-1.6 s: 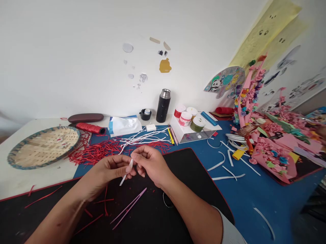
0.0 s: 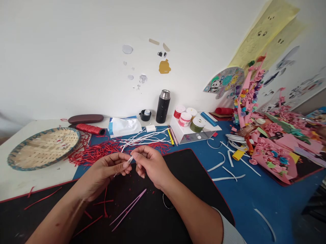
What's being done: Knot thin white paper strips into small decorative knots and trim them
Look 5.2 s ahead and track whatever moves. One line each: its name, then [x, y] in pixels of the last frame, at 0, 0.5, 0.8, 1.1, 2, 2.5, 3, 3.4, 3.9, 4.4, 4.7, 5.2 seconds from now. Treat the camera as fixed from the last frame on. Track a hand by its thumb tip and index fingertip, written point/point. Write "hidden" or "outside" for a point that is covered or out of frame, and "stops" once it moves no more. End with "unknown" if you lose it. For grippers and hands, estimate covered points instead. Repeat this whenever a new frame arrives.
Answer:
left hand: [130, 163]/[131, 159] [132, 163]/[131, 159] [131, 159]/[131, 160] [130, 161]/[131, 159] [136, 169]/[136, 166] [134, 164]/[134, 166] [133, 163]/[135, 168] [136, 165]/[132, 165] [134, 164]/[133, 168] [137, 166]/[137, 174] [136, 166]/[138, 173] [135, 165]/[133, 176]
right hand: [131, 152]/[132, 155] [131, 153]/[132, 154] [130, 153]/[131, 156] [130, 154]/[130, 157] [129, 154]/[132, 158] [132, 151]/[131, 153] [131, 152]/[132, 156] [130, 154]/[132, 156] [129, 155]/[131, 157] stops

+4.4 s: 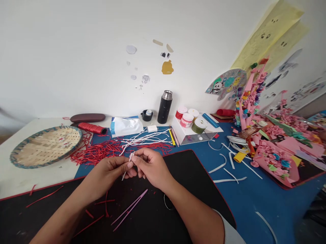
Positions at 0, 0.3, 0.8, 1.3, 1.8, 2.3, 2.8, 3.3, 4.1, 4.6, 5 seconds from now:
left hand: [139, 166]/[139, 174] [139, 166]/[140, 173] [137, 165]/[135, 176] [137, 165]/[137, 174] [139, 165]/[137, 173] [138, 163]/[135, 171] [139, 164]/[135, 172] [138, 165]/[134, 169] stops

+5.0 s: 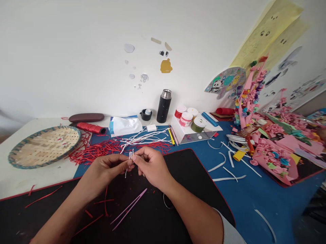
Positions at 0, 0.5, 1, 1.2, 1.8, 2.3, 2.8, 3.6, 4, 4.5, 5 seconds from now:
thin white paper strip: [130, 159] [131, 159] [131, 161] [131, 163] [129, 171] [130, 168] [130, 169] [129, 168] [129, 162] [130, 161] [129, 165]
left hand: [136, 162]/[133, 168] [137, 163]/[135, 170] [139, 165]/[137, 171] [137, 168]/[137, 170] [133, 166]/[134, 172] [134, 164]/[135, 171] [139, 165]/[136, 174] [134, 164]/[135, 171] [137, 162]/[133, 168] [138, 164]/[137, 167] [134, 165]/[133, 172]

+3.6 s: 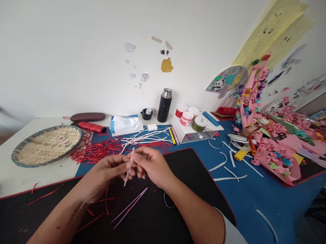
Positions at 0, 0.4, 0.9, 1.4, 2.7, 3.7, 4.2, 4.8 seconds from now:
thin white paper strip: [129, 167] [129, 161] [131, 160] [130, 164] [127, 169] [129, 165] [129, 166] [130, 163]

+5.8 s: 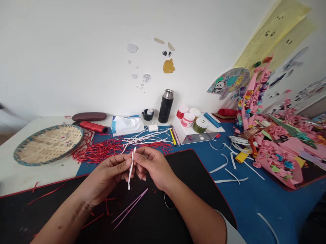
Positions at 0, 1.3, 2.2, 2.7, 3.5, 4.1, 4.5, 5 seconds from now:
thin white paper strip: [131, 169] [127, 162] [125, 165] [126, 166] [130, 165] [129, 166] [124, 159] [126, 160]
left hand: [135, 161]/[136, 166] [127, 157]/[131, 156] [123, 159]/[126, 160] [125, 159]/[128, 161] [126, 157]/[131, 156] [127, 158]/[129, 161] [122, 151]/[124, 150] [125, 152]/[127, 153]
right hand: [133, 153]/[131, 158] [125, 162]/[127, 169] [125, 163]/[118, 171] [123, 165]/[122, 173] [127, 162]/[125, 171] [126, 163]/[126, 174] [124, 164]/[126, 163] [126, 163]/[126, 160]

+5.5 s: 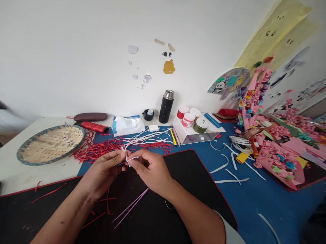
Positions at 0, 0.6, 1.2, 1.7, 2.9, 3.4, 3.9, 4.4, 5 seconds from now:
thin white paper strip: [128, 159] [130, 159] [129, 158] [129, 159] [130, 171] [130, 160] [130, 159] [129, 156] [129, 156]
left hand: [128, 154]/[128, 156] [131, 157]/[129, 159] [132, 158]/[128, 163] [133, 161]/[130, 165] [134, 165]/[135, 172] [132, 155]/[130, 157] [132, 153]/[131, 157] [137, 157]/[134, 155] [133, 156]/[131, 154]
right hand: [128, 161]/[127, 161] [127, 160]/[133, 161] [124, 163]/[133, 162] [124, 165]/[133, 164] [130, 157]/[127, 161] [132, 155]/[133, 157] stops

